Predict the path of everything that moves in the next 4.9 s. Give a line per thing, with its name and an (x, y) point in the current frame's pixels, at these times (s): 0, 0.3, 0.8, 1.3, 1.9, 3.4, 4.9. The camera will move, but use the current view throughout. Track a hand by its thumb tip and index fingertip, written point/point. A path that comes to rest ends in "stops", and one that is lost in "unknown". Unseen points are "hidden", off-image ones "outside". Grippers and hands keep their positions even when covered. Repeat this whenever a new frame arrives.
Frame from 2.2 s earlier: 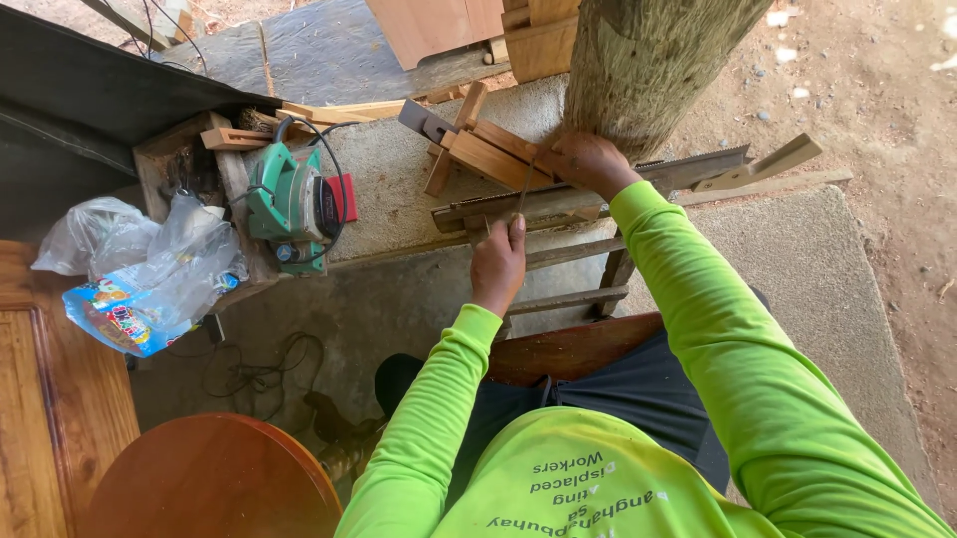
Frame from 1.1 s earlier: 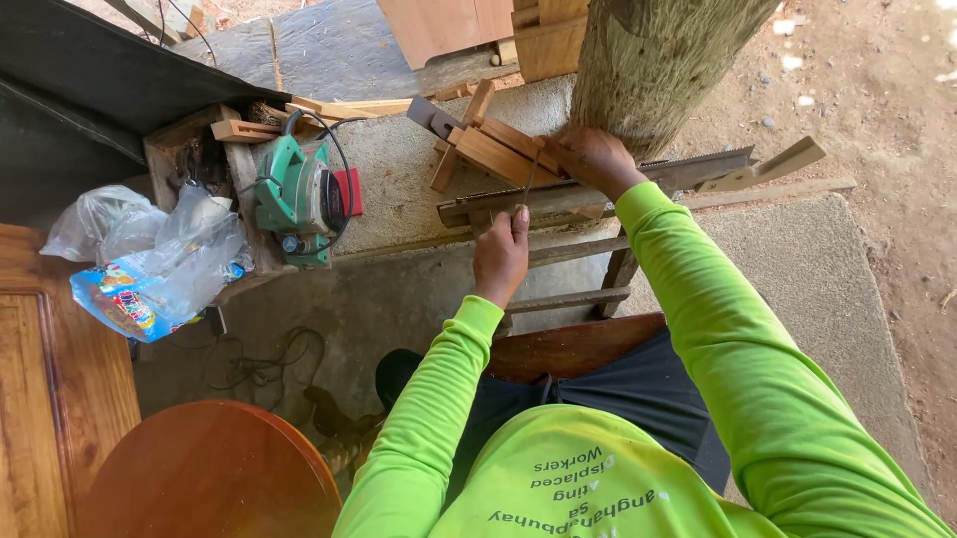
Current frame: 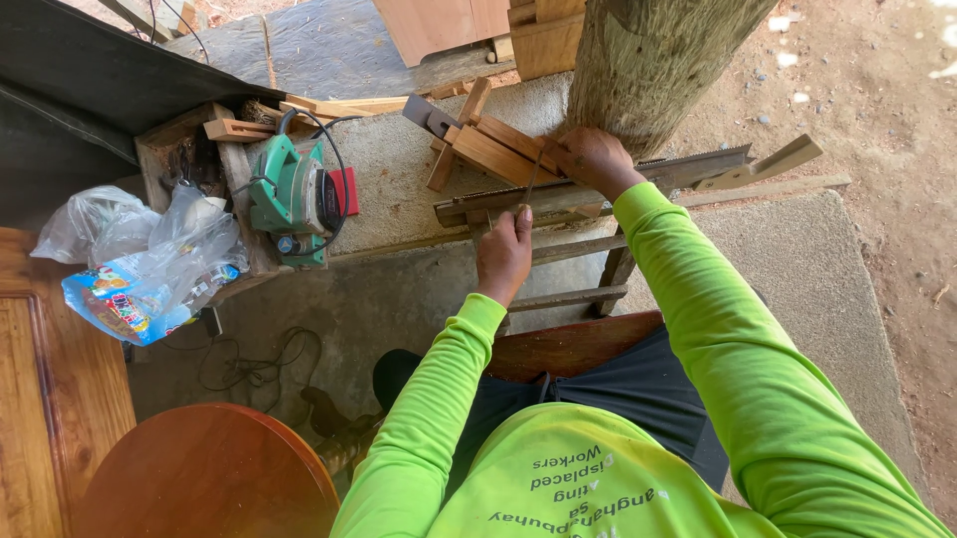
thin metal file: (532, 179) (532, 183) (535, 166) (533, 174) (525, 211) (534, 169) (534, 175)
left hand: (528, 210)/(522, 230) (527, 214)/(521, 234) (529, 197)/(522, 216) (529, 206)/(520, 226) (522, 242)/(514, 257) (529, 200)/(518, 221) (530, 203)/(520, 223)
right hand: (540, 143)/(563, 167) (541, 149)/(562, 170) (541, 133)/(554, 156) (540, 139)/(558, 162) (527, 177)/(557, 189) (541, 135)/(559, 161) (547, 142)/(562, 165)

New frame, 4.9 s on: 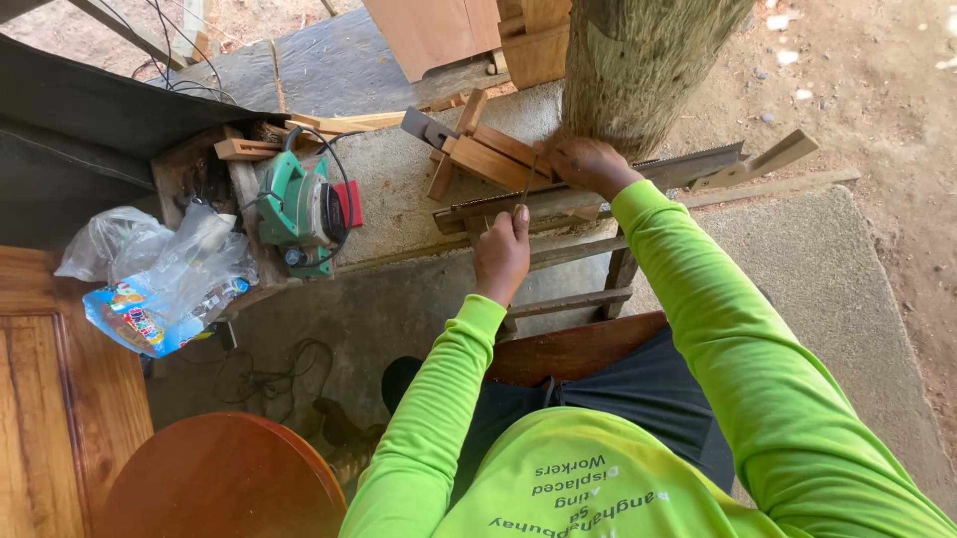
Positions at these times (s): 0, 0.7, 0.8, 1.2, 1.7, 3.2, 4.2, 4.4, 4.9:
thin metal file: (528, 182) (523, 202) (524, 182) (529, 181) (521, 219) (532, 174) (526, 212) (532, 175) (531, 189)
left hand: (525, 210)/(516, 229) (522, 227)/(515, 244) (522, 208)/(514, 227) (525, 208)/(519, 229) (519, 250)/(510, 266) (527, 202)/(520, 219) (525, 240)/(520, 257) (528, 203)/(520, 221) (528, 220)/(522, 234)
right hand: (540, 149)/(557, 172) (528, 166)/(538, 173) (539, 152)/(546, 162) (539, 149)/(553, 170) (525, 189)/(552, 195) (542, 142)/(546, 146) (528, 179)/(544, 186) (538, 142)/(550, 164) (538, 156)/(550, 170)

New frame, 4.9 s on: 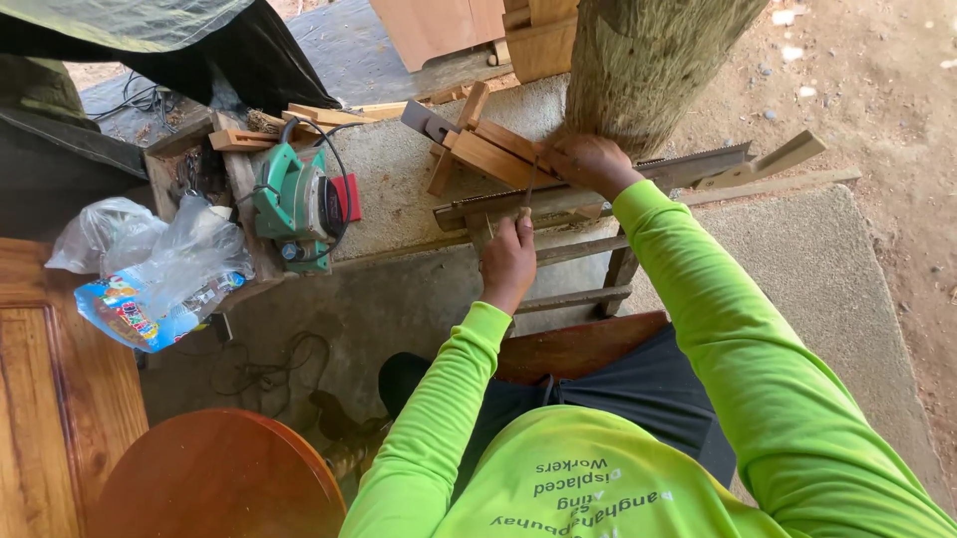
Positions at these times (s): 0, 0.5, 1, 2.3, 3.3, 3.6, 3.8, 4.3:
thin metal file: (531, 187) (528, 204) (529, 189) (530, 195) (532, 189) (528, 208) (525, 209) (531, 175)
left hand: (527, 218)/(521, 232) (526, 234)/(526, 246) (525, 221)/(524, 231) (526, 225)/(527, 242) (524, 218)/(526, 238) (520, 240)/(519, 263) (520, 236)/(517, 255) (523, 208)/(522, 232)
right hand: (539, 153)/(550, 167) (529, 161)/(546, 176) (534, 146)/(556, 165) (533, 159)/(548, 172) (538, 153)/(562, 175) (531, 175)/(548, 183) (532, 172)/(553, 184) (540, 139)/(557, 168)

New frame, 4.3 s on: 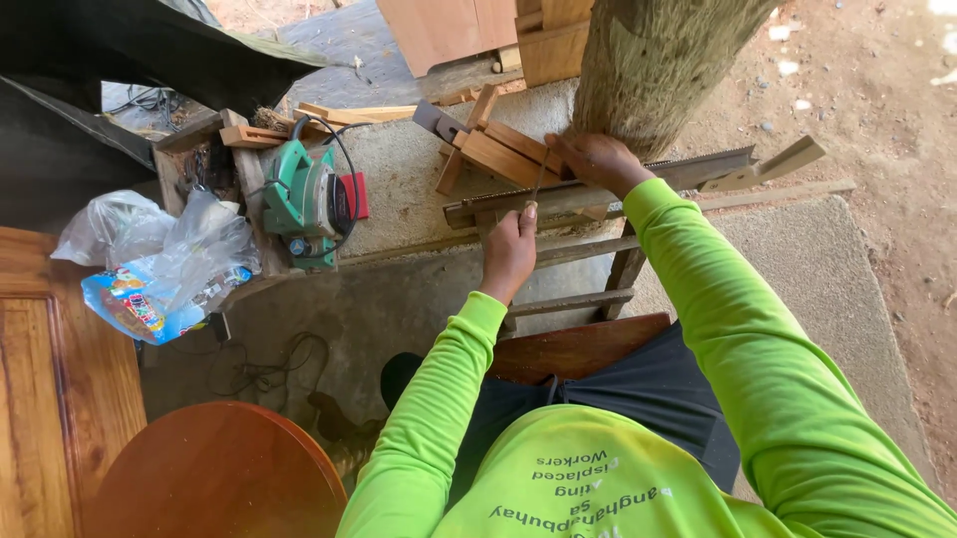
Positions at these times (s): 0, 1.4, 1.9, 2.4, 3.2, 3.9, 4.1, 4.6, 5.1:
thin metal file: (540, 175) (539, 194) (535, 210) (541, 187) (537, 203) (540, 186) (539, 200) (538, 198) (539, 182)
left hand: (532, 207)/(530, 231) (533, 221)/(530, 240) (529, 238)/(524, 262) (534, 218)/(531, 235) (534, 234)/(531, 254) (534, 218)/(531, 239) (535, 232)/(532, 252) (533, 228)/(531, 243) (534, 213)/(530, 237)
right hand: (549, 140)/(564, 170) (546, 160)/(569, 178) (539, 173)/(558, 187) (550, 150)/(567, 174) (540, 166)/(553, 189) (547, 151)/(568, 175) (541, 166)/(563, 184) (540, 162)/(574, 188) (549, 148)/(567, 172)

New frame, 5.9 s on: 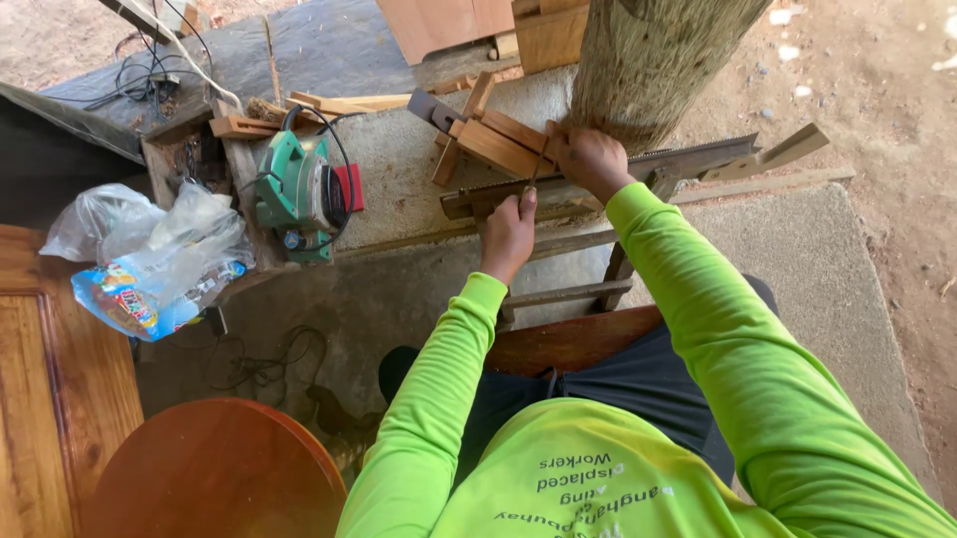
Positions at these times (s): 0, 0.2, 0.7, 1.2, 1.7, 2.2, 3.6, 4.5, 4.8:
thin metal file: (538, 161) (537, 163) (533, 196) (535, 166) (536, 179) (536, 176) (534, 169) (533, 186) (538, 168)
left hand: (530, 197)/(524, 217) (532, 196)/(528, 217) (529, 227)/(525, 248) (531, 199)/(526, 215) (535, 208)/(527, 229) (534, 206)/(529, 223) (532, 198)/(528, 217) (531, 210)/(528, 228) (534, 196)/(526, 220)
right hand: (549, 128)/(569, 155) (548, 126)/(569, 160) (539, 164)/(550, 173) (545, 128)/(565, 153) (543, 141)/(556, 158) (545, 146)/(555, 154) (543, 132)/(555, 162) (552, 165)/(549, 164) (553, 148)/(544, 135)

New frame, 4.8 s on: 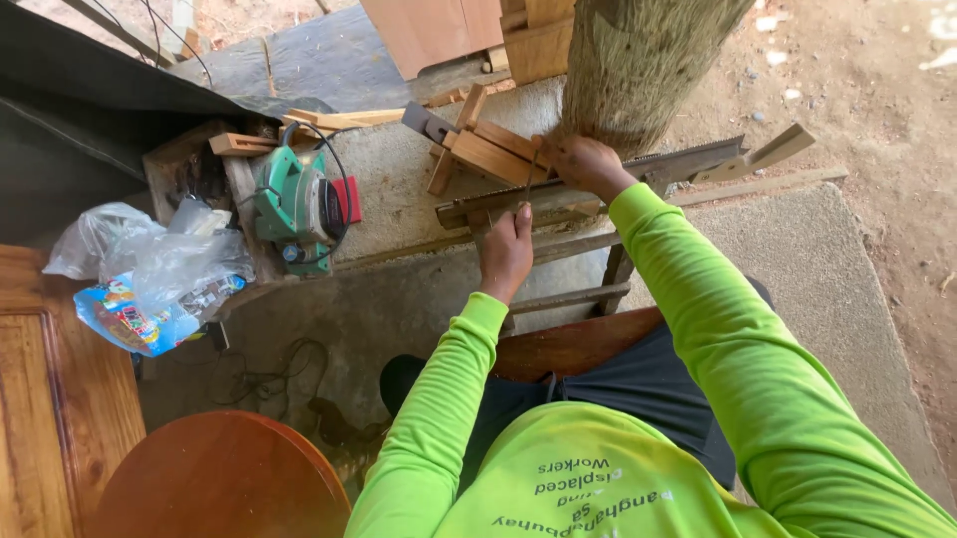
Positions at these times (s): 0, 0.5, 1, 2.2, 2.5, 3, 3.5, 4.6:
thin metal file: (531, 176) (532, 200) (532, 182) (527, 202) (529, 207) (533, 185) (534, 176) (533, 177)
left hand: (528, 204)/(521, 228) (527, 230)/(525, 250) (527, 213)/(522, 231) (522, 233)/(522, 257) (524, 237)/(522, 261) (529, 213)/(526, 229) (530, 204)/(527, 227) (526, 204)/(522, 225)
right hand: (545, 157)/(537, 144) (532, 166)/(562, 182) (535, 147)/(557, 168) (528, 170)/(570, 192) (528, 175)/(548, 185) (537, 155)/(557, 168) (540, 143)/(561, 168) (539, 142)/(556, 168)

